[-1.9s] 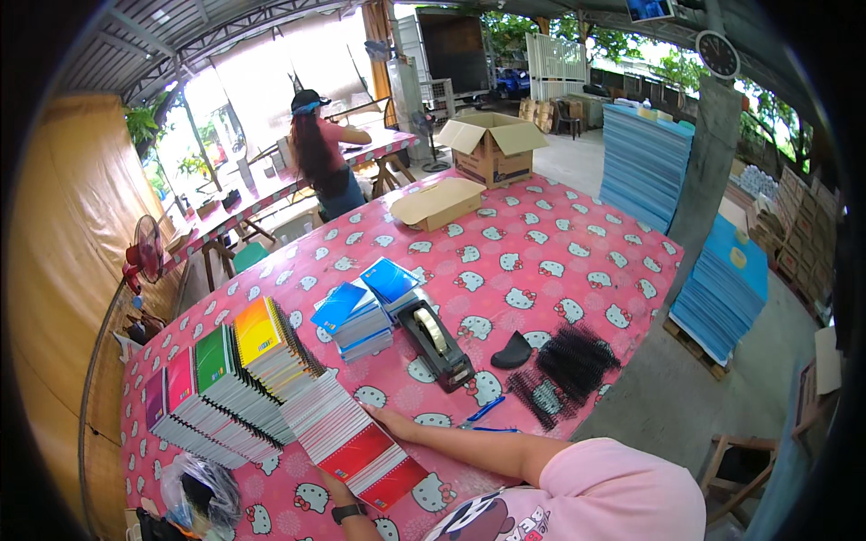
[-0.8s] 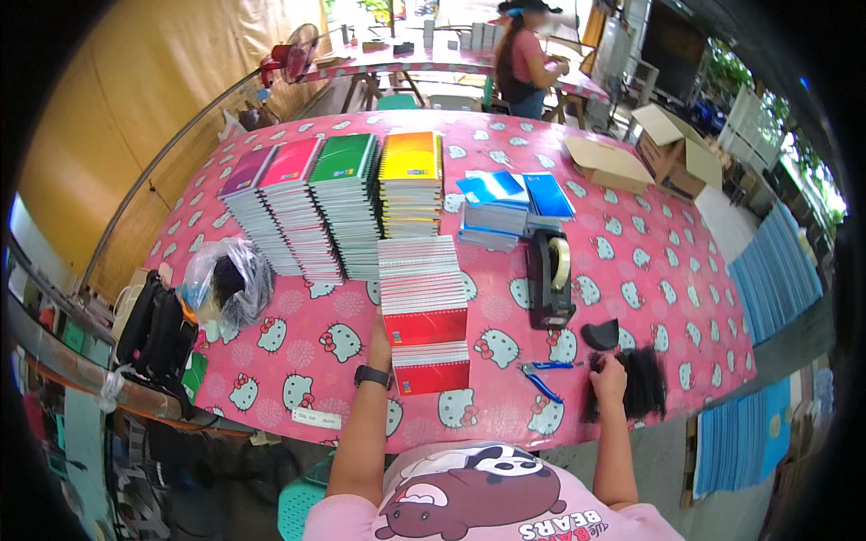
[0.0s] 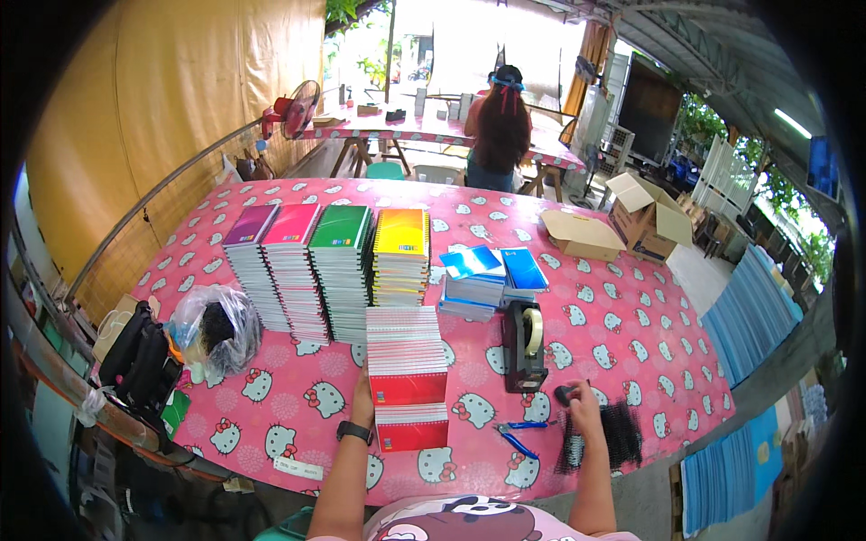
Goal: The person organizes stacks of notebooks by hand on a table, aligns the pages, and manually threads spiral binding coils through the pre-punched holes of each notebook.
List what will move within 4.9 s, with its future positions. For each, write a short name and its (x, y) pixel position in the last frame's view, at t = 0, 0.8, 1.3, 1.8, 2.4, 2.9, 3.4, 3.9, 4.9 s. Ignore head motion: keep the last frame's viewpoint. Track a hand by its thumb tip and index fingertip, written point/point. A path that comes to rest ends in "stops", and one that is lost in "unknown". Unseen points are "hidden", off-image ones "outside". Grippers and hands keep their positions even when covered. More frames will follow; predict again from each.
black spiral coil: (567, 422) (503, 403) (470, 400) (463, 396) (470, 394) (470, 394) (474, 376) (471, 396) (477, 392)
left hand: (366, 373)/(372, 362) (402, 369)/(399, 353) (420, 378)/(422, 364) (430, 402)/(429, 391) (437, 405)/(437, 394) (435, 400)/(433, 389) (424, 390)/(418, 382) (432, 397)/(430, 386) (445, 400)/(441, 390)
right hand: (577, 403)/(573, 380) (487, 397)/(487, 385) (459, 393)/(448, 377) (447, 382)/(448, 371) (461, 400)/(455, 388) (460, 399)/(447, 389) (441, 389)/(434, 380) (448, 399)/(437, 378) (555, 380)/(562, 371)

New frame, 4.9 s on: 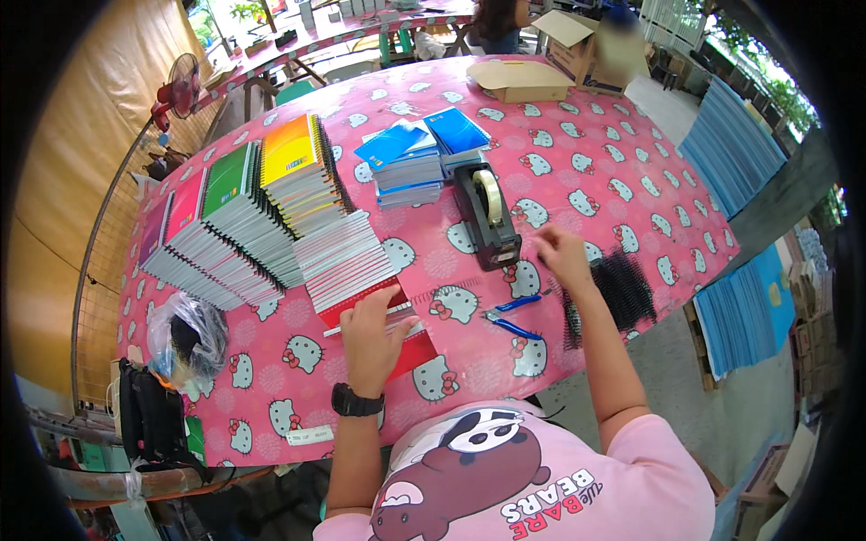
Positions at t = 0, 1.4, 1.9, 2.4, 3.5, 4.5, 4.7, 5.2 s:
red notebook: (375, 321) (421, 387) (418, 389) (430, 392) (444, 368) (490, 361) (501, 362) (542, 381)
black rubber pad: hidden (486, 376) (459, 362) (468, 379) (488, 300) stops
black spiral coil: (441, 289) (472, 389) (464, 388) (458, 397) (440, 355) hidden hidden hidden
left hand: (408, 312)/(400, 302) (445, 393)/(432, 383) (446, 394)/(428, 363) (443, 400)/(429, 387) (439, 363)/(423, 351) (453, 332)/(450, 325) (468, 327)/(465, 322) (519, 343)/(515, 332)
right hand: (532, 244)/(537, 232) (500, 374)/(477, 371) (469, 377)/(455, 367) (478, 384)/(461, 376) (448, 340)/(445, 317) (462, 342)/(468, 322) (479, 337)/(488, 318) (514, 350)/(526, 322)

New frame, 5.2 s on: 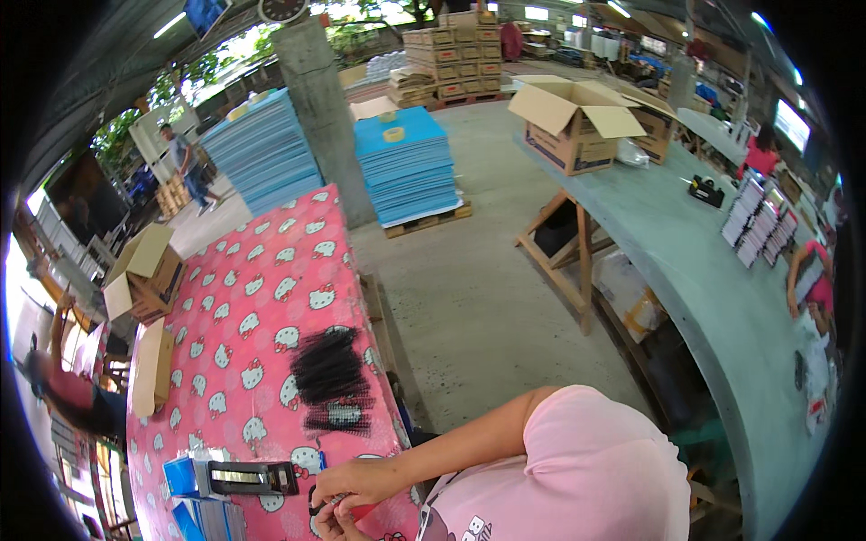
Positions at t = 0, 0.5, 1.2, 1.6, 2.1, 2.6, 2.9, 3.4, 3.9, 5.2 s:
red notebook: (359, 511) (352, 519) (383, 497) (368, 512) outside outside outside outside stops
left hand: (340, 506)/(335, 501) (332, 513)/(335, 513) (352, 498)/(347, 495) (348, 508)/(346, 509) outside outside outside outside outside outside
right hand: (343, 514)/(319, 502) (334, 515)/(308, 504) (349, 501)/(318, 484) (351, 512)/(320, 497) outside outside outside outside outside (301, 428)/(296, 425)

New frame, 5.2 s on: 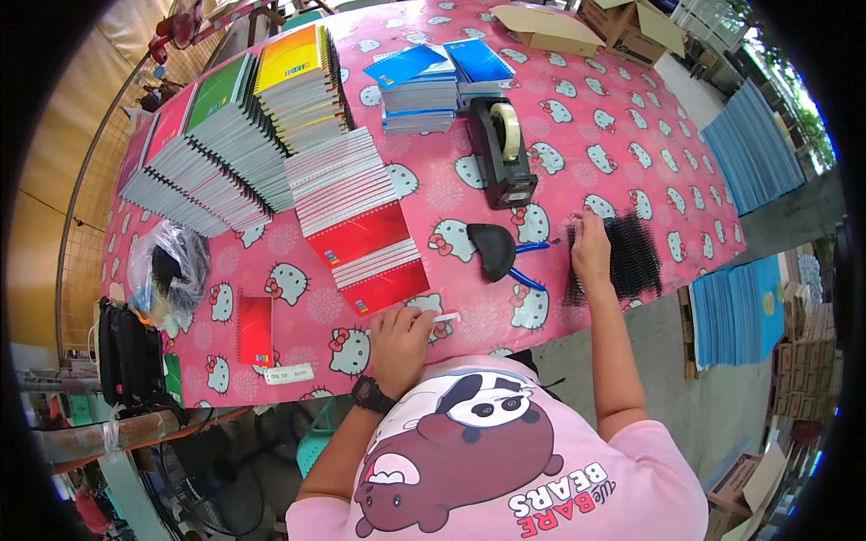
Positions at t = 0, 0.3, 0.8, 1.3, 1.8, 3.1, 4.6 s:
black rubber pad: (492, 250) (492, 250) (492, 250) (492, 250) (492, 250) (492, 250) (457, 269)
black spiral coil: (572, 250) (486, 295) (483, 308) (478, 307) (476, 306) (475, 306) (482, 340)
left hand: (432, 328)/(433, 315) (432, 324)/(430, 312) (432, 325)/(427, 312) (433, 322)/(424, 311) (438, 321)/(425, 311) (438, 326)/(431, 309) (448, 341)/(437, 327)
right hand: (573, 224)/(573, 217) (476, 301)/(468, 288) (464, 314)/(457, 305) (466, 317)/(459, 306) (461, 320)/(460, 301) (465, 313)/(447, 284) (457, 287)/(447, 260)

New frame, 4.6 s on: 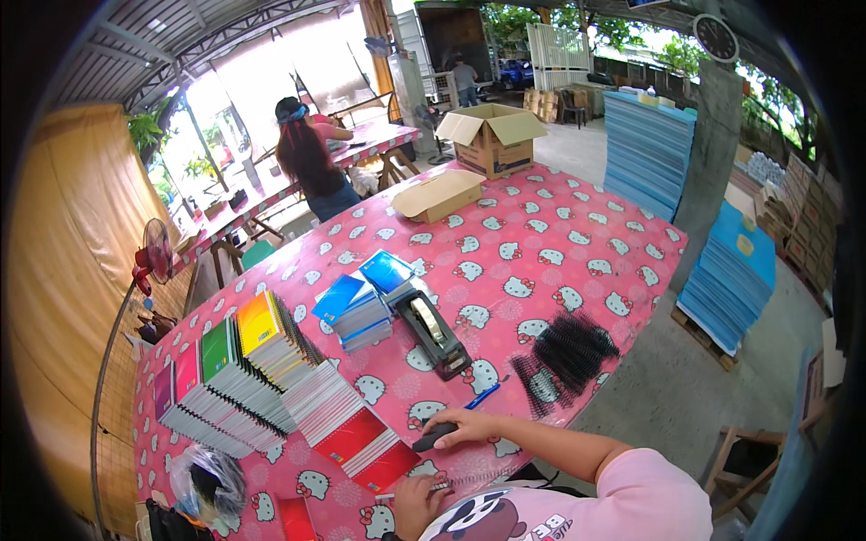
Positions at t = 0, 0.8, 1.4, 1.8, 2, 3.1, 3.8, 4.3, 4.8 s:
red notebook: (413, 491) (412, 495) (408, 497) (411, 503) (412, 502) (410, 495) (435, 479) (418, 483) (413, 482)
black rubber pad: (434, 436) (435, 475) (428, 484) (423, 483) (420, 488) (413, 486) (436, 420) stops
black spiral coil: (476, 477) (467, 484) (459, 487) (453, 497) (450, 497) (439, 488) (431, 472) (416, 478) (412, 478)
left hand: (449, 488)/(436, 482) (432, 501)/(419, 493) (431, 501)/(401, 480) (405, 512)/(400, 502) (404, 512)/(400, 502) (400, 506)/(393, 497) (401, 497)/(397, 490) (402, 487)/(398, 480) (398, 485)/(396, 480)
right hand: (438, 448)/(426, 432) (443, 490)/(432, 488) (434, 490)/(424, 490) (426, 495)/(420, 491) (428, 498)/(421, 498) (418, 490)/(409, 491) (439, 441)/(430, 414) (412, 485)/(402, 474) (403, 487)/(402, 475)

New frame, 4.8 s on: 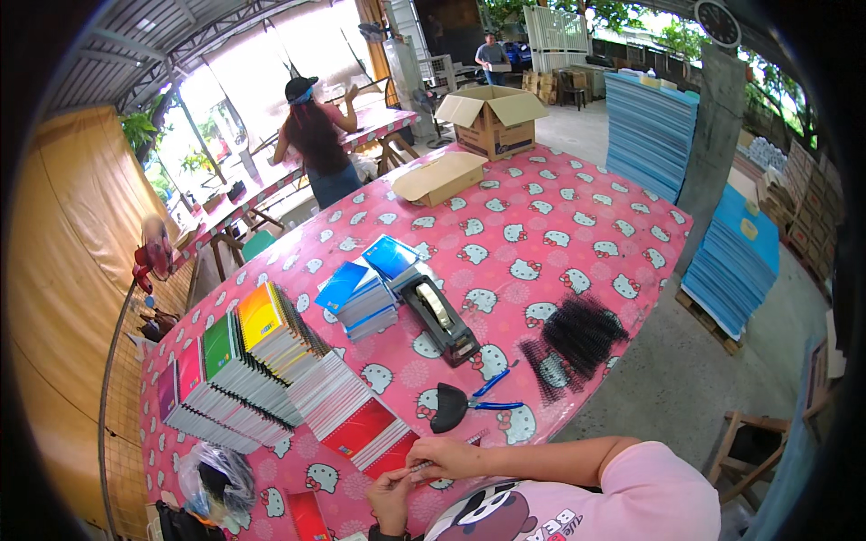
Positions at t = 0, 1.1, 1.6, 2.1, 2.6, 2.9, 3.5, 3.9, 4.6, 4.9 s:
red notebook: (425, 473) (404, 470) (232, 536) (282, 536) (294, 500) stops
black spiral coil: (422, 468) (396, 461) (236, 517) hidden hidden hidden hidden hidden (314, 502) (314, 502)
left hand: (409, 475)/(406, 470) (367, 471)/(368, 470) (230, 537)/(230, 532) (314, 496)/(301, 484) (328, 506)/(296, 496) (324, 502)/(292, 491) (317, 501)/(286, 493) (321, 497)/(291, 490) (379, 466)/(336, 456) (416, 458)/(395, 441)
right hand: (415, 478)/(412, 465) (405, 444)/(394, 413) (477, 370)/(470, 364) (462, 398)/(455, 392) (450, 409)/(444, 405) (448, 421)/(442, 417) outside/(314, 540) (396, 536)/(330, 490) (410, 436)/(412, 421) (431, 440)/(433, 429)

